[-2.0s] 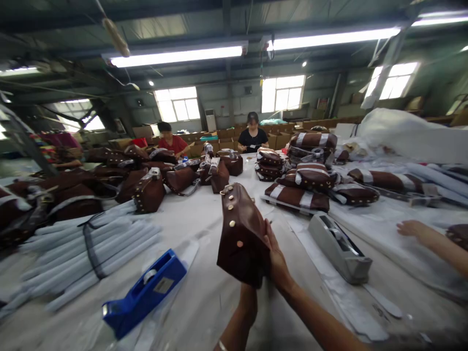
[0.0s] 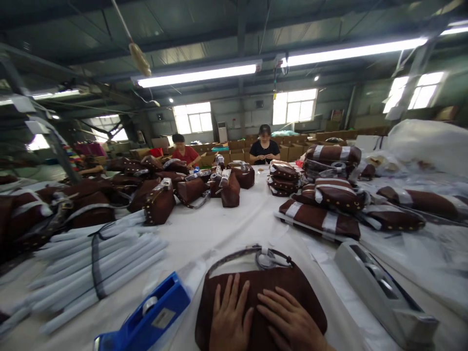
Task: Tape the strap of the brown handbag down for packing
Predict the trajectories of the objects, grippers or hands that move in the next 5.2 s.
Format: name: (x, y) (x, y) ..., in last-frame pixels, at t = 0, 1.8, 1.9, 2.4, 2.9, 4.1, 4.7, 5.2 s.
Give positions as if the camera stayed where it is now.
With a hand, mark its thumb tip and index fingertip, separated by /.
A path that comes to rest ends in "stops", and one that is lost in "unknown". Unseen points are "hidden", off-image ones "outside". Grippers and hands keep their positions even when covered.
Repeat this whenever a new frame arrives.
brown leather handbag: (260, 307) (257, 299) (259, 311) (258, 307) (257, 305) (254, 309) (249, 297) (224, 260)
white foam tube: hidden (228, 241) (257, 249) outside (276, 350) hidden (261, 337) (204, 248)
left hand: (243, 301)/(247, 278) (255, 329)/(264, 317) (249, 334)/(261, 319) (235, 335)/(262, 317) (247, 350)/(264, 325) (262, 347)/(277, 324) (256, 341)/(264, 310) (224, 285)/(209, 268)
right hand: (271, 323)/(254, 305) (265, 245)/(258, 239) (300, 263)/(292, 251) outside (330, 347)/(324, 327) outside/(308, 346) (310, 350)/(298, 322) outside

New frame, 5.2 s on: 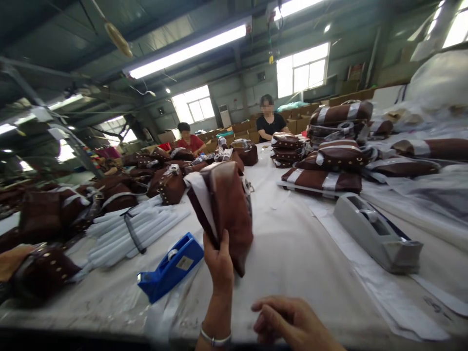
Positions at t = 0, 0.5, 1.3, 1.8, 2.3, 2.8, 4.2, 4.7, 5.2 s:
brown leather handbag: (223, 213) (262, 243) (262, 247) (258, 242) (255, 238) (253, 231) (264, 248) stops
white foam tube: (205, 205) (263, 269) (275, 274) (279, 261) (274, 251) (267, 236) hidden hidden hidden
white paper strip: hidden hidden hidden hidden (355, 264) (325, 291) (266, 214) (264, 210) (283, 216)
left hand: (225, 229)/(212, 220) (253, 253)/(254, 247) (268, 276)/(279, 257) (257, 262)/(271, 249) (254, 258)/(266, 241) (245, 249)/(254, 227) (265, 270)/(279, 259) stops
right hand: (262, 306)/(251, 309) (293, 265)/(284, 263) (303, 260)/(300, 260) (309, 255)/(301, 261) (362, 262)/(350, 258) (322, 265)/(311, 253) (273, 219)/(262, 218) (263, 202)/(262, 200) (283, 215)/(282, 213)

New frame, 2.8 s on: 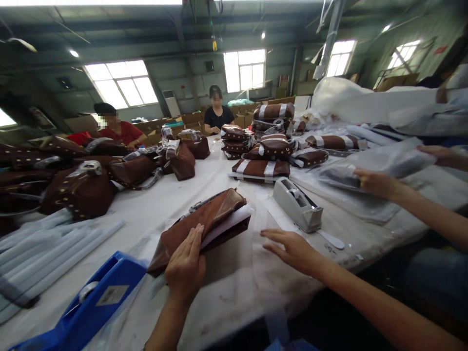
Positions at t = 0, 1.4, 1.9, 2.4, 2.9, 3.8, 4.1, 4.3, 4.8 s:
brown leather handbag: (201, 230) (215, 245) stops
white paper strip: (268, 268) (218, 208) (215, 205) (231, 207) (232, 232) (234, 234) (235, 235) (235, 236) (233, 231)
left hand: (194, 252)/(200, 227) (217, 268)/(229, 251) (217, 268)/(228, 253) (216, 270)/(229, 252) (220, 269)/(231, 252) (228, 268)/(243, 251) stops
right hand: (265, 246)/(257, 237) (226, 212)/(214, 213) (213, 196)/(212, 195) (231, 207)/(230, 204) (249, 255)/(238, 254) (262, 303)/(250, 279) (255, 284)/(251, 285) (261, 283)/(253, 284) (263, 283)/(252, 284)

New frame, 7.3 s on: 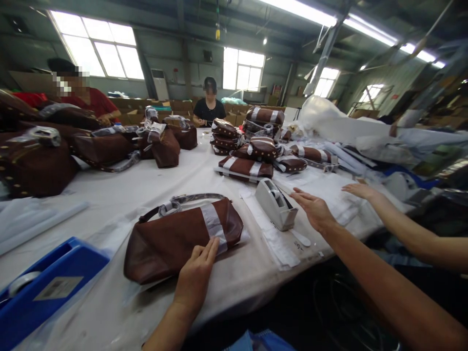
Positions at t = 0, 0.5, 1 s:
right hand: (291, 194)/(290, 195) (295, 221)/(294, 224) (285, 248)/(277, 249)

